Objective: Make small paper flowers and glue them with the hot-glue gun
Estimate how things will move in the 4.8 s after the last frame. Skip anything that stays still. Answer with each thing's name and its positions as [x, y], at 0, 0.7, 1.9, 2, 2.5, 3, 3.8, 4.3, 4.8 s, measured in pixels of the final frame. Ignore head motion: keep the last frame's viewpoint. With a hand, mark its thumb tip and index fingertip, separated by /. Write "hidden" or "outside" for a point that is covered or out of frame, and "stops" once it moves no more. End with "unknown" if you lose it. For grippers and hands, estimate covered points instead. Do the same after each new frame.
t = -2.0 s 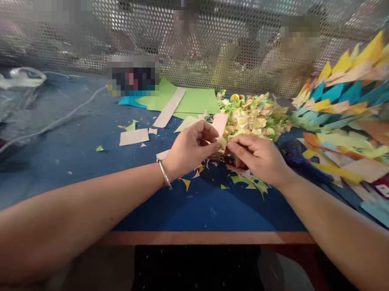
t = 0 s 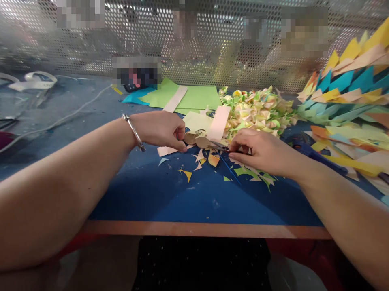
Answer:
small dark thread snips: [226, 148] [231, 130] [253, 113] [243, 120] [239, 125] [236, 124] [232, 129] stops
short pale pink paper rectangle: [170, 150] [211, 143] [216, 139] [219, 140] [222, 138] [210, 120] stops
left hand: [187, 150]/[179, 143] [224, 133]/[217, 136] [220, 126]/[217, 135] [224, 128]/[222, 137] [229, 146]/[230, 147] [215, 128]/[221, 128] [217, 126]/[221, 124] [218, 127]/[224, 126] [220, 128]/[222, 127]
right hand: [230, 156]/[234, 156] [230, 138]/[238, 140] [242, 122]/[245, 122] [233, 129]/[235, 131] [230, 135]/[232, 138] [237, 129]/[233, 138] [228, 139]/[234, 141] [229, 136]/[238, 144] [229, 135]/[239, 144]

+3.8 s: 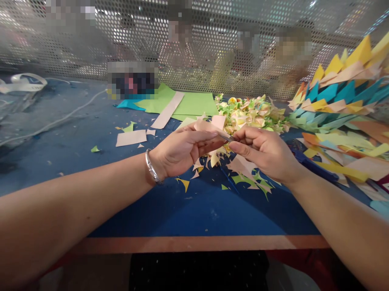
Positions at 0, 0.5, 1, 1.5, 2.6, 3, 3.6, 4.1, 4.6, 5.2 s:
short pale pink paper rectangle: [208, 129] [209, 130] [210, 131] [211, 134] [214, 138] [217, 141] [219, 146] [222, 148] [225, 148] [227, 150]
left hand: [215, 134]/[220, 133] [216, 135]/[222, 135] [217, 137]/[220, 137] [221, 138]/[221, 138] [224, 144]/[227, 144] [221, 140]/[218, 141] [227, 146]/[214, 146] [225, 147]/[215, 149] [225, 144]/[224, 148] [226, 147]/[226, 151]
right hand: [227, 148]/[232, 149] [227, 146]/[236, 152] [227, 144]/[237, 152] [227, 145]/[236, 154] [228, 148]/[235, 155] [228, 146]/[236, 155] [228, 148]/[234, 155] stops

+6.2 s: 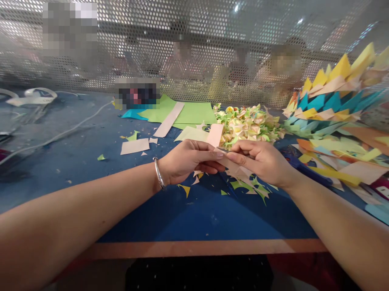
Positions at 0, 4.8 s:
left hand: [225, 157]/[225, 162] [198, 100]/[199, 126]

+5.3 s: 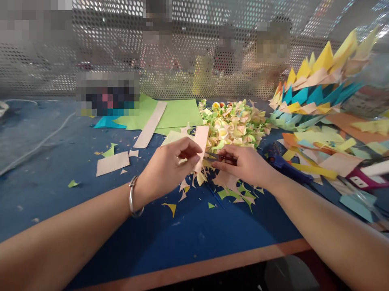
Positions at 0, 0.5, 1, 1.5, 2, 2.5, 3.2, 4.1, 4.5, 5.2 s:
small dark thread snips: [219, 158] [220, 159] [219, 161] [219, 162] [219, 167] hidden hidden hidden hidden hidden
thin pale pink paper sliver: hidden hidden hidden hidden hidden hidden [197, 170] [195, 162] [193, 161] [196, 162]
left hand: [196, 156]/[199, 155] [200, 163]/[210, 157] [200, 164]/[213, 159] [198, 153]/[201, 140] [192, 146]/[192, 132] [190, 156]/[202, 146] [191, 154]/[195, 141] [191, 155]/[181, 146] [191, 155]/[180, 142] [197, 158]/[184, 142]
right hand: [211, 165]/[221, 164] [215, 166]/[221, 165] [216, 167]/[219, 165] [218, 168]/[221, 165] [211, 171]/[217, 172] [204, 175]/[209, 178] [205, 177]/[207, 177] [198, 167]/[203, 171] [198, 168]/[194, 167] [200, 169]/[196, 168]

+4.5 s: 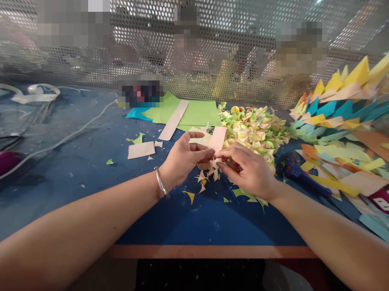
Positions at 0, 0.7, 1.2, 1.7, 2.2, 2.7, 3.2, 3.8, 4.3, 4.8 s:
left hand: [215, 150]/[204, 137] [219, 154]/[207, 138] [223, 159]/[213, 138] [221, 162]/[218, 140] [223, 164]/[218, 142] [224, 164]/[217, 143] stops
right hand: [220, 163]/[216, 161] [221, 164]/[219, 162] [222, 159]/[221, 160] [218, 161]/[221, 157] [220, 158]/[223, 156] [221, 157]/[224, 150] [221, 157]/[223, 151] [222, 155]/[223, 153] [222, 156]/[223, 158] [222, 156]/[225, 159]

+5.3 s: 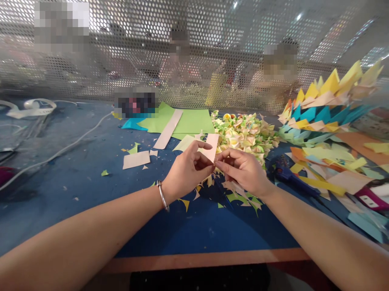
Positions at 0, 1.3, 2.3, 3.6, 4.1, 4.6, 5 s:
thin pale pink paper sliver: [215, 164] [211, 161] hidden hidden [208, 157] [211, 158] [214, 160]
thin blue stick tool: hidden hidden hidden [227, 165] [243, 153] [236, 150] [234, 150]
left hand: [216, 169]/[211, 152] [213, 165]/[208, 152] [209, 167]/[207, 158] [207, 156]/[202, 150] [210, 159]/[207, 156] [216, 162]/[213, 159] [221, 163]/[214, 160]
right hand: [215, 163]/[217, 165] [215, 178]/[219, 180] [230, 186]/[232, 187] [235, 175]/[237, 174] [240, 153]/[242, 155] [241, 147]/[241, 149] [237, 147]/[237, 148]

